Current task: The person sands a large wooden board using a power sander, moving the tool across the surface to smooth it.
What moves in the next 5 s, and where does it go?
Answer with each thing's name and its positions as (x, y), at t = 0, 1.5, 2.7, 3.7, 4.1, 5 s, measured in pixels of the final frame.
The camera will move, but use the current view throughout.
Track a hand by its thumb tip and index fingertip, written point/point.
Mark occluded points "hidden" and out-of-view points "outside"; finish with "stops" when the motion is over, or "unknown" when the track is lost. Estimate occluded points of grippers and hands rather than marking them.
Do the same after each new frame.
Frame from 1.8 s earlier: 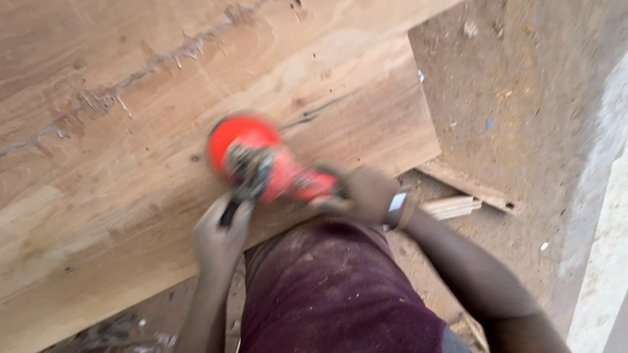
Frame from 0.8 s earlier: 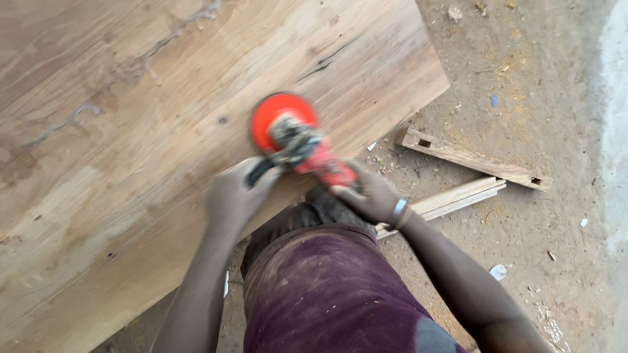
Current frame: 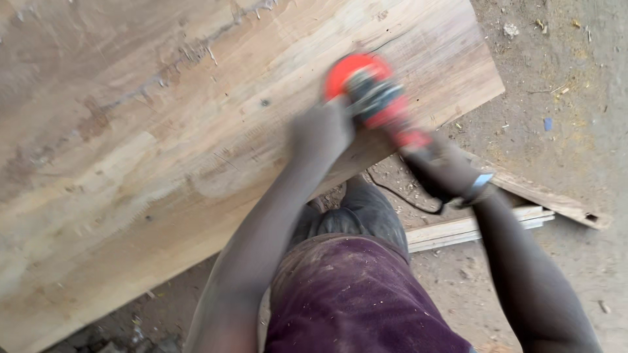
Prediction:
red and black power sander: (385, 112) (367, 166) (133, 308) (394, 189) (275, 257) (61, 273)
left hand: (342, 112)/(339, 118) (329, 189)/(315, 185) (139, 319)/(133, 326) (344, 183)/(342, 188) (246, 310)/(240, 300) (46, 311)/(60, 305)
right hand: (403, 150)/(403, 133) (393, 202)/(394, 184) (144, 336)/(162, 290) (416, 228)/(419, 217) (319, 254)/(330, 235) (103, 266)/(102, 234)

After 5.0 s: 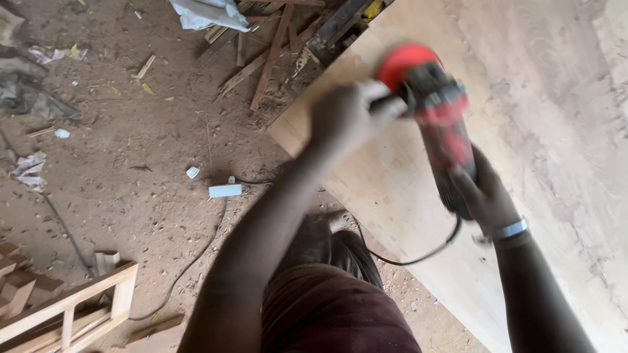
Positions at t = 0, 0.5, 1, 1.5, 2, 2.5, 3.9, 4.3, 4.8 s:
red and black power sander: (441, 116) (392, 115) (373, 160) (334, 162) (356, 187) (367, 211) (335, 165) (394, 226) (469, 299)
left hand: (401, 104)/(388, 103) (343, 113)/(328, 119) (326, 157)/(313, 159) (289, 168)/(279, 172) (308, 192)/(298, 176) (332, 217)/(325, 204) (296, 167)/(291, 158) (380, 223)/(370, 210) (480, 271)/(485, 261)
right hand: (455, 172)/(462, 145) (422, 172)/(425, 143) (405, 202)/(410, 166) (368, 208)/(373, 171) (380, 230)/(391, 193) (389, 258)/(399, 222) (350, 221)/(366, 184) (394, 270)/(404, 241) (444, 311)/(433, 303)

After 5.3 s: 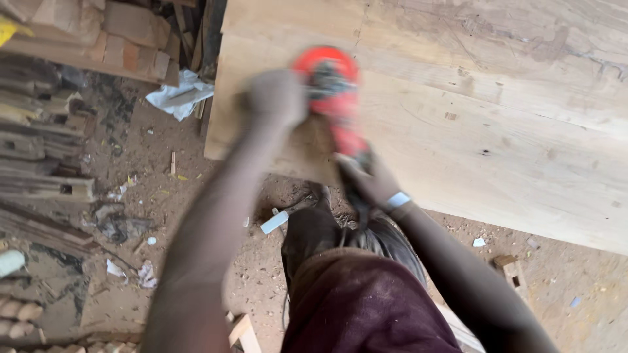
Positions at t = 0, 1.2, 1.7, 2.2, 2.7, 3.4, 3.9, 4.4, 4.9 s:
red and black power sander: (338, 108) outside outside (561, 177) (448, 129) (602, 225) outside (566, 153) (478, 127)
left hand: (298, 83)/(294, 92) (606, 150)/(597, 148) outside (548, 138)/(541, 132) (424, 110)/(411, 102) (578, 203)/(572, 191) outside (522, 138)/(516, 138) (434, 134)/(423, 137)
right hand: (342, 160)/(349, 145) (620, 245)/(584, 236) outside (556, 220)/(530, 215) (466, 179)/(441, 175) (598, 284)/(593, 269) outside (593, 213)/(581, 197) (541, 179)/(528, 158)

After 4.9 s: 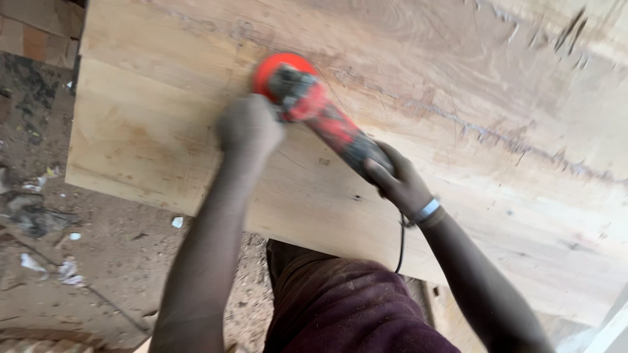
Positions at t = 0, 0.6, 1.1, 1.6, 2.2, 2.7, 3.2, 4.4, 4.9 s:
red and black power sander: (316, 110) (356, 162) (276, 135) (261, 133) (312, 149) (292, 138) (275, 132) (342, 136) (365, 170)
left hand: (277, 116)/(267, 120) (316, 159)/(316, 155) (227, 134)/(226, 136) (209, 127)/(197, 137) (257, 133)/(255, 143) (238, 129)/(235, 134) (226, 129)/(220, 131) (297, 126)/(293, 131) (322, 147)/(317, 152)
right hand: (369, 163)/(370, 144) (391, 214)/(383, 213) (321, 191)/(322, 181) (302, 193)/(309, 182) (344, 209)/(341, 207) (332, 204)/(336, 193) (317, 197)/(320, 189) (367, 204)/(362, 202) (383, 233)/(373, 230)

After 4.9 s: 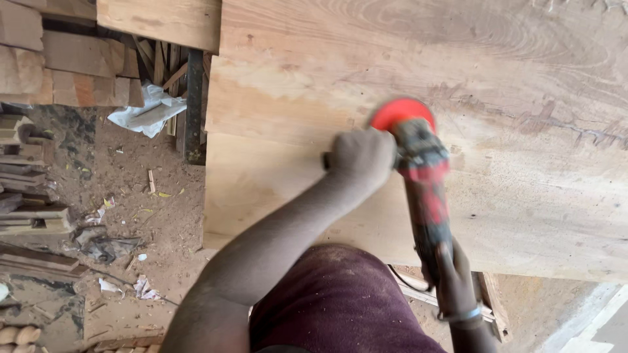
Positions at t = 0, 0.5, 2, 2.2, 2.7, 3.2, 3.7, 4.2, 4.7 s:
red and black power sander: (424, 176) (366, 149) (420, 169) (455, 187) (362, 124) (405, 119) (440, 139) (346, 107) (457, 150)
left hand: (376, 152)/(371, 158) (314, 139)/(307, 144) (371, 144)/(370, 146) (418, 151)/(414, 155) (324, 99)/(318, 96) (372, 84)/(366, 77) (409, 89)/(406, 85) (312, 77)/(300, 68) (430, 107)/(426, 104)
right hand: (444, 243)/(428, 235) (404, 217)/(396, 211) (438, 245)/(426, 237) (463, 257)/(445, 251) (383, 201)/(366, 202) (405, 198)/(386, 185) (423, 208)/(403, 200) (362, 182)/(344, 171) (446, 217)/(427, 214)

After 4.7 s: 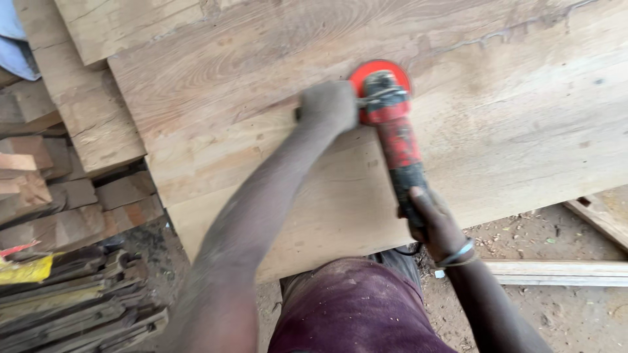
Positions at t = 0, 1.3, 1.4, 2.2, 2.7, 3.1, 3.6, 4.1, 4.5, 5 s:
red and black power sander: (392, 124) (433, 130) (437, 140) (439, 139) (461, 146) (464, 149) (478, 147) (484, 144) (489, 142) (443, 134)
left hand: (347, 104)/(345, 103) (383, 109)/(381, 111) (387, 122)/(385, 122) (390, 124)/(388, 126) (407, 130)/(402, 135) (410, 134)/(405, 138) (420, 125)/(413, 134) (430, 122)/(426, 126) (434, 121)/(430, 127) (398, 126)/(389, 127)
right hand: (417, 191)/(406, 196) (469, 195)/(450, 201) (470, 206)/(448, 206) (484, 192)/(462, 199) (504, 203)/(477, 210) (507, 205)/(484, 216) (519, 201)/(492, 202) (526, 208)/(497, 217) (526, 202)/(494, 206) (497, 202)/(474, 189)

